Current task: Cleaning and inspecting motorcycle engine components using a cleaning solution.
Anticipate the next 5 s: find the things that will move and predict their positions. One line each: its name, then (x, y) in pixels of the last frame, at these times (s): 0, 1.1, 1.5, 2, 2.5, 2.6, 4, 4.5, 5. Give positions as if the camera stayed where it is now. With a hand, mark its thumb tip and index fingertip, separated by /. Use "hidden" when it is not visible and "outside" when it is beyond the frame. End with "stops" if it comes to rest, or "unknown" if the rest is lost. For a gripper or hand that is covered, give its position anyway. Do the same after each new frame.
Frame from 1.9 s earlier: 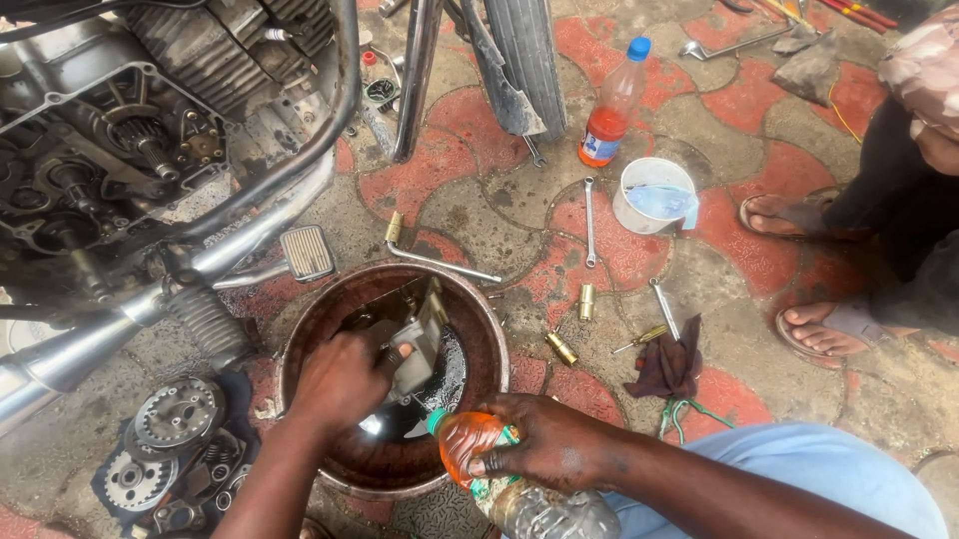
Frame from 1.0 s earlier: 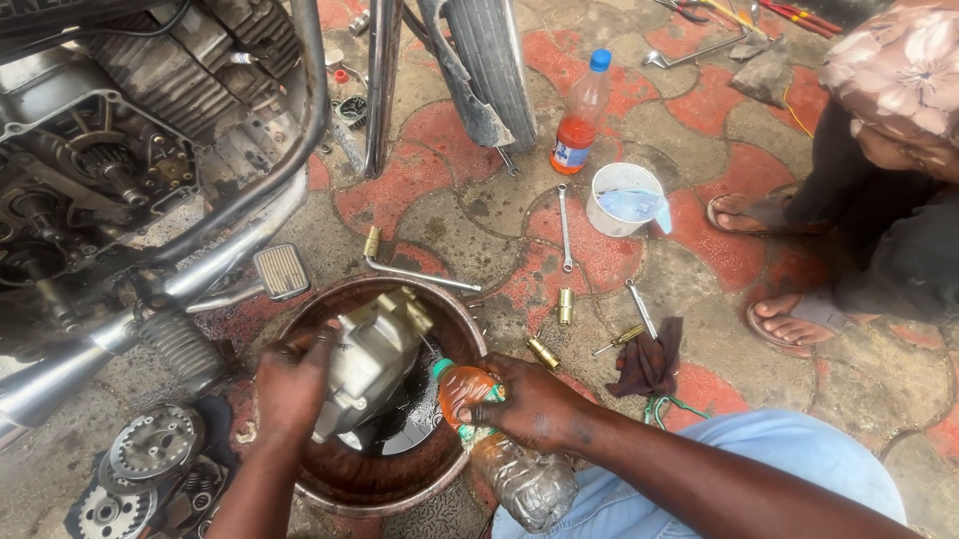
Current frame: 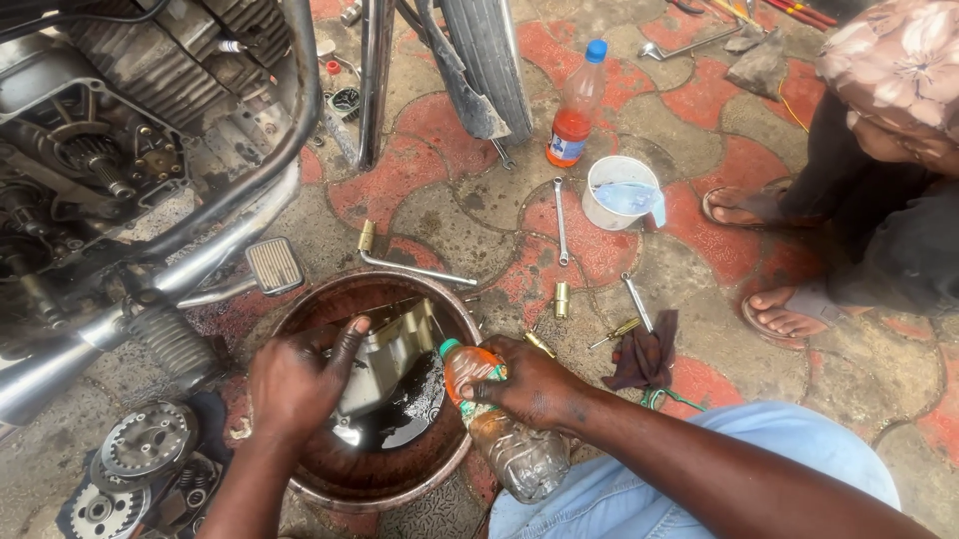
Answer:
silver metal engine cover: (378, 359) (365, 355) (359, 380) (332, 391) (335, 379) (335, 375) (344, 360) (327, 383) (338, 389)
green-capped plastic bottle of cleaning solution: (502, 419) (509, 419) (518, 427) (500, 459) (462, 487) (468, 473) (493, 443) (530, 434) (518, 450)
left hand: (361, 331)/(338, 356) (285, 306)/(290, 344) (245, 333)/(276, 343) (243, 351)/(259, 354) (242, 362)/(269, 360) (243, 362)/(265, 362) (226, 381)/(302, 357) (232, 385)/(265, 366) (251, 337)/(297, 347)
right hand: (464, 396)/(486, 350) (472, 390)/(489, 344) (479, 403)/(485, 363) (454, 434)/(471, 379) (418, 475)/(426, 415) (420, 455)/(429, 402) (458, 414)/(476, 365) (481, 409)/(482, 366) (471, 421)/(466, 385)

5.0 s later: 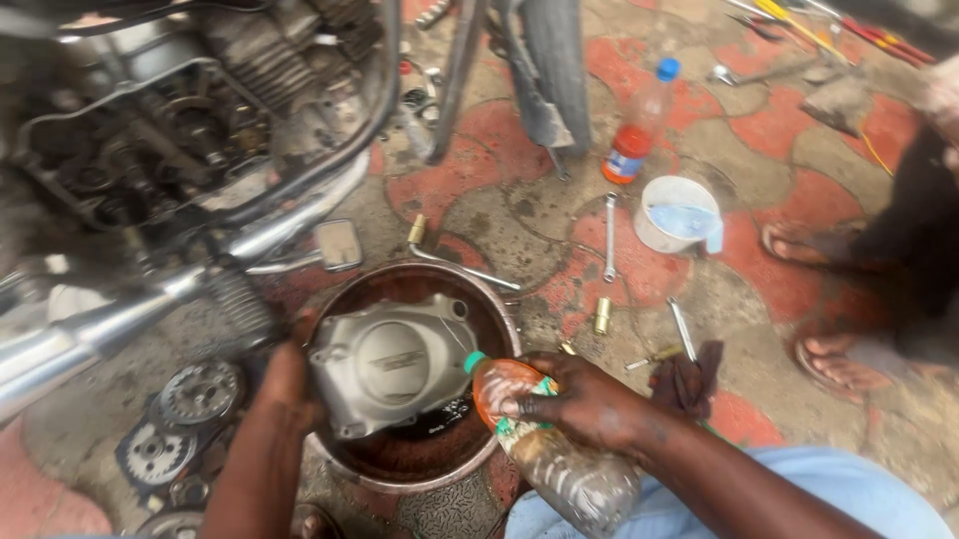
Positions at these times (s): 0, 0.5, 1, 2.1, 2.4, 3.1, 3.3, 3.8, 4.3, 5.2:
silver metal engine cover: (390, 364) (363, 394) (377, 387) (414, 360) (414, 360) (414, 360) (414, 360) (414, 360) (409, 381) (401, 358)
green-capped plastic bottle of cleaning solution: (551, 445) (463, 465) (447, 471) (452, 495) (453, 478) (468, 482) (475, 472) (476, 477) (461, 462) (559, 434)
left hand: (311, 309)/(348, 324) (375, 335)/(395, 338) (388, 328)/(411, 337) (385, 306)/(421, 316) (379, 307)/(422, 319) (390, 303)/(432, 323) (394, 301)/(420, 323) (411, 305)/(437, 319) (441, 346)/(430, 332) (307, 411)/(362, 400)
right hand: (510, 410)/(505, 377) (455, 466)/(448, 436) (440, 471)/(442, 426) (440, 504)/(437, 453) (438, 473)/(437, 433) (458, 472)/(460, 434) (458, 462)/(464, 434) (463, 465)/(470, 428) (469, 451)/(461, 413) (540, 443)/(518, 372)

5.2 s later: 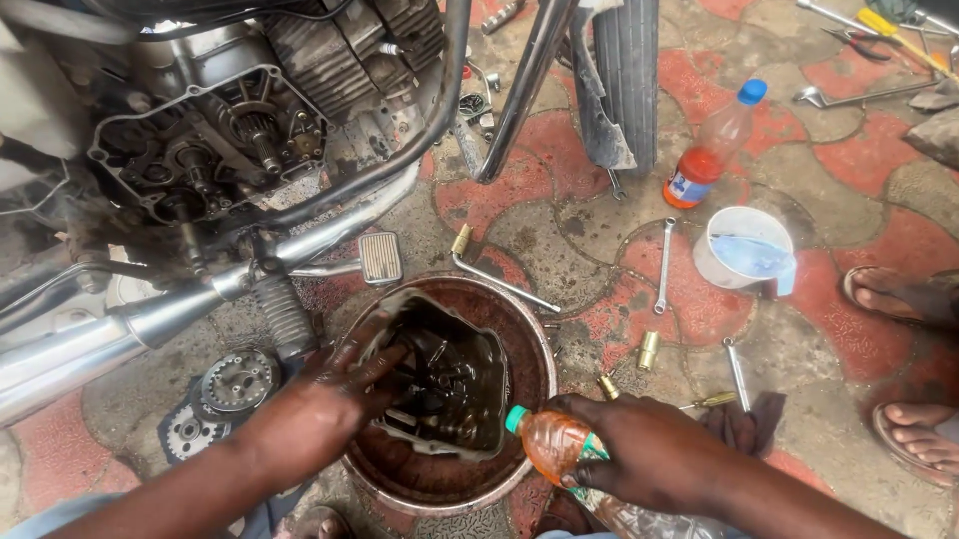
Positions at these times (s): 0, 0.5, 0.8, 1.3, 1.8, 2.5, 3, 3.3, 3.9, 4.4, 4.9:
silver metal engine cover: (437, 374) (449, 367) (394, 378) (437, 429) (427, 444) (339, 476) (337, 471) (336, 471) (369, 439) (455, 373) (449, 407)
green-capped plastic bottle of cleaning solution: (599, 472) (561, 416) (562, 393) (574, 419) (531, 449) (530, 470) (527, 477) (550, 480) (543, 466) (530, 498) (539, 472)
left hand: (340, 413)/(395, 406) (378, 416)/(402, 376) (382, 404)/(389, 274) (401, 359)/(392, 340) (411, 389)/(396, 348) (393, 415)/(363, 390) (390, 415)/(354, 371) (397, 415)/(364, 391) (381, 386)/(371, 352) (387, 342)/(392, 323) (417, 334)/(414, 321)
right hand: (578, 479)/(558, 396) (558, 403)/(551, 367) (576, 376)/(565, 337) (573, 398)/(586, 368) (515, 434)/(538, 382) (495, 448)/(526, 402) (513, 452)/(525, 412) (530, 451)/(544, 414) (511, 431)/(530, 409) (505, 466)/(513, 425) (508, 441)/(520, 417)

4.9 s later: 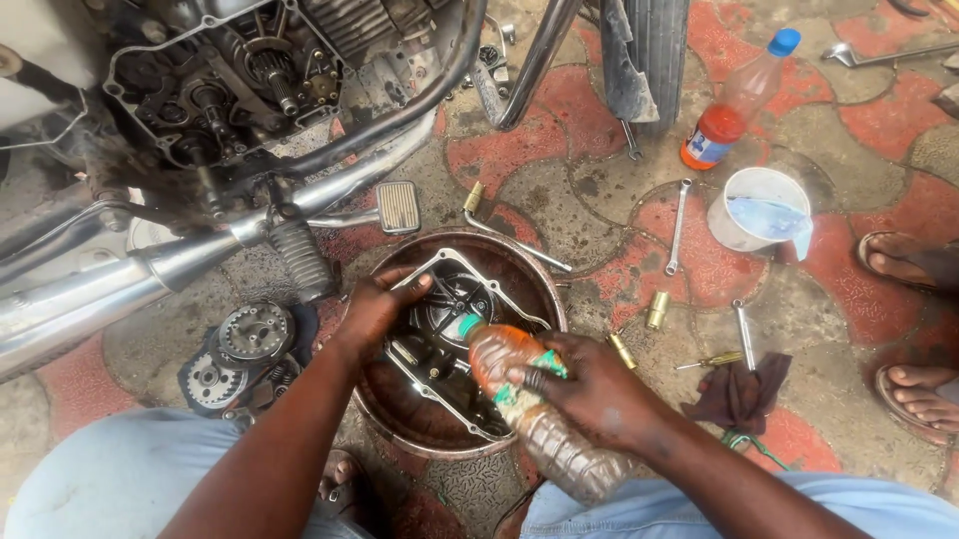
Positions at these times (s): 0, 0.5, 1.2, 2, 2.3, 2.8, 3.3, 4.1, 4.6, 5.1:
silver metal engine cover: (457, 344) (464, 333) (469, 302) (476, 318) (485, 316) (464, 325) (462, 317) (474, 309) (484, 297) (470, 324)
green-capped plastic bottle of cleaning solution: (542, 410) (542, 417) (519, 439) (526, 425) (537, 418) (550, 416) (555, 408) (547, 424) (537, 468) (554, 459)
left hand: (427, 281)/(424, 271) (427, 289)/(422, 274) (457, 295)/(440, 251) (440, 272)/(424, 265) (446, 277)/(430, 264) (424, 309)/(428, 259) (419, 307)/(430, 243) (434, 303)/(451, 247) (447, 296)/(467, 245) (425, 290)/(415, 264)
right hand: (514, 378)/(526, 361) (511, 385)/(528, 366) (489, 409)/(499, 397) (506, 395)/(530, 362) (514, 382)/(526, 366) (521, 378)/(538, 371) (545, 375)/(548, 354) (521, 389)/(527, 380) (511, 434)/(534, 414) (532, 419)/(541, 403)

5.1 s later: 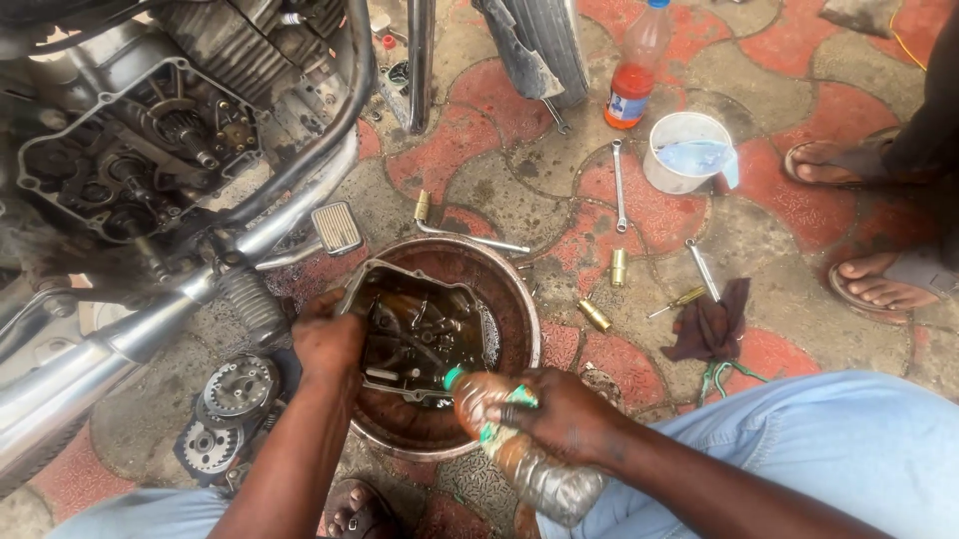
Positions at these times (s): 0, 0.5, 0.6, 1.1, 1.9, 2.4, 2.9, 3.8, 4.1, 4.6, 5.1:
silver metal engine cover: (417, 332) (395, 338) (392, 337) (396, 349) (393, 291) (399, 265) (394, 267) (407, 329) (411, 349) (418, 339) (415, 308)
green-capped plastic bottle of cleaning solution: (521, 443) (515, 443) (517, 445) (545, 423) (520, 396) (512, 375) (504, 379) (506, 456) (501, 464) (503, 492) (523, 472)
left hand: (362, 309)/(348, 286) (351, 327)/(328, 293) (350, 325)/(327, 291) (395, 339)/(376, 341) (366, 336)/(385, 262) (374, 304)/(394, 255) (365, 306)/(366, 245) (356, 312)/(356, 263) (364, 327)/(379, 277) (365, 331)/(396, 277) (373, 331)/(408, 281)
right hand: (489, 410)/(502, 392) (481, 415)/(502, 399) (481, 420)/(504, 402) (511, 398)/(535, 373) (494, 372)/(517, 353) (488, 348)/(496, 345) (485, 351)/(492, 353) (494, 418)/(506, 410) (503, 430)/(511, 421) (503, 461)/(505, 455) (516, 430)/(516, 441)

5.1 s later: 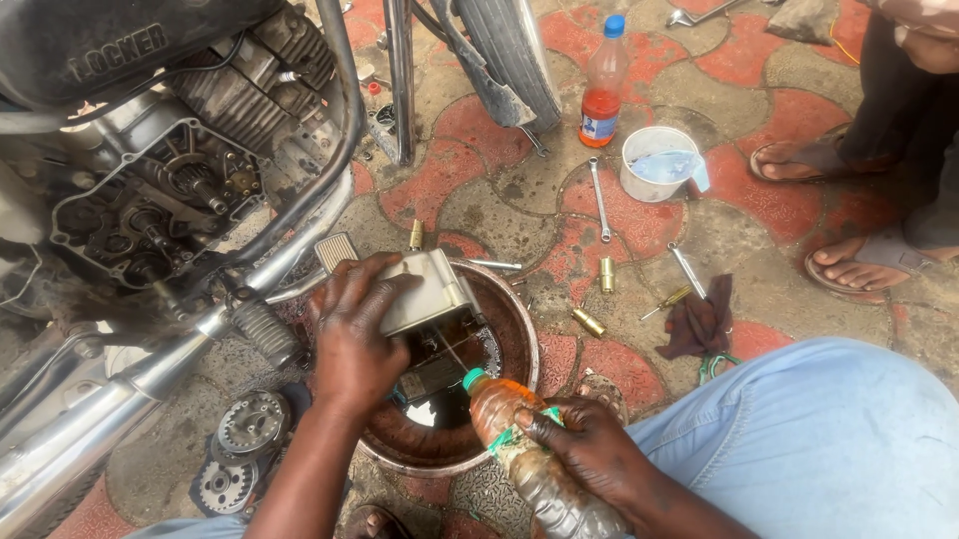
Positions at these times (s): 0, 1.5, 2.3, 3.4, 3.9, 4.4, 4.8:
silver metal engine cover: (423, 311) (341, 263) (357, 232) (368, 246) (348, 207) (355, 220) (390, 242)
green-capped plastic bottle of cleaning solution: (536, 458) (459, 453) (444, 463) (481, 444) (491, 458) (489, 453) (458, 452)
left hand: (386, 336)/(414, 287) (327, 279)/(216, 250) (278, 288)/(168, 256) (336, 270)/(255, 246) (280, 286)/(163, 251) (279, 286)/(165, 240) (340, 258)/(229, 236)
right hand: (526, 418)/(528, 432) (451, 420)/(446, 430) (441, 423)/(422, 435) (473, 394)/(460, 412) (482, 399)/(471, 418) (472, 394)/(464, 422) (446, 400)/(437, 427)

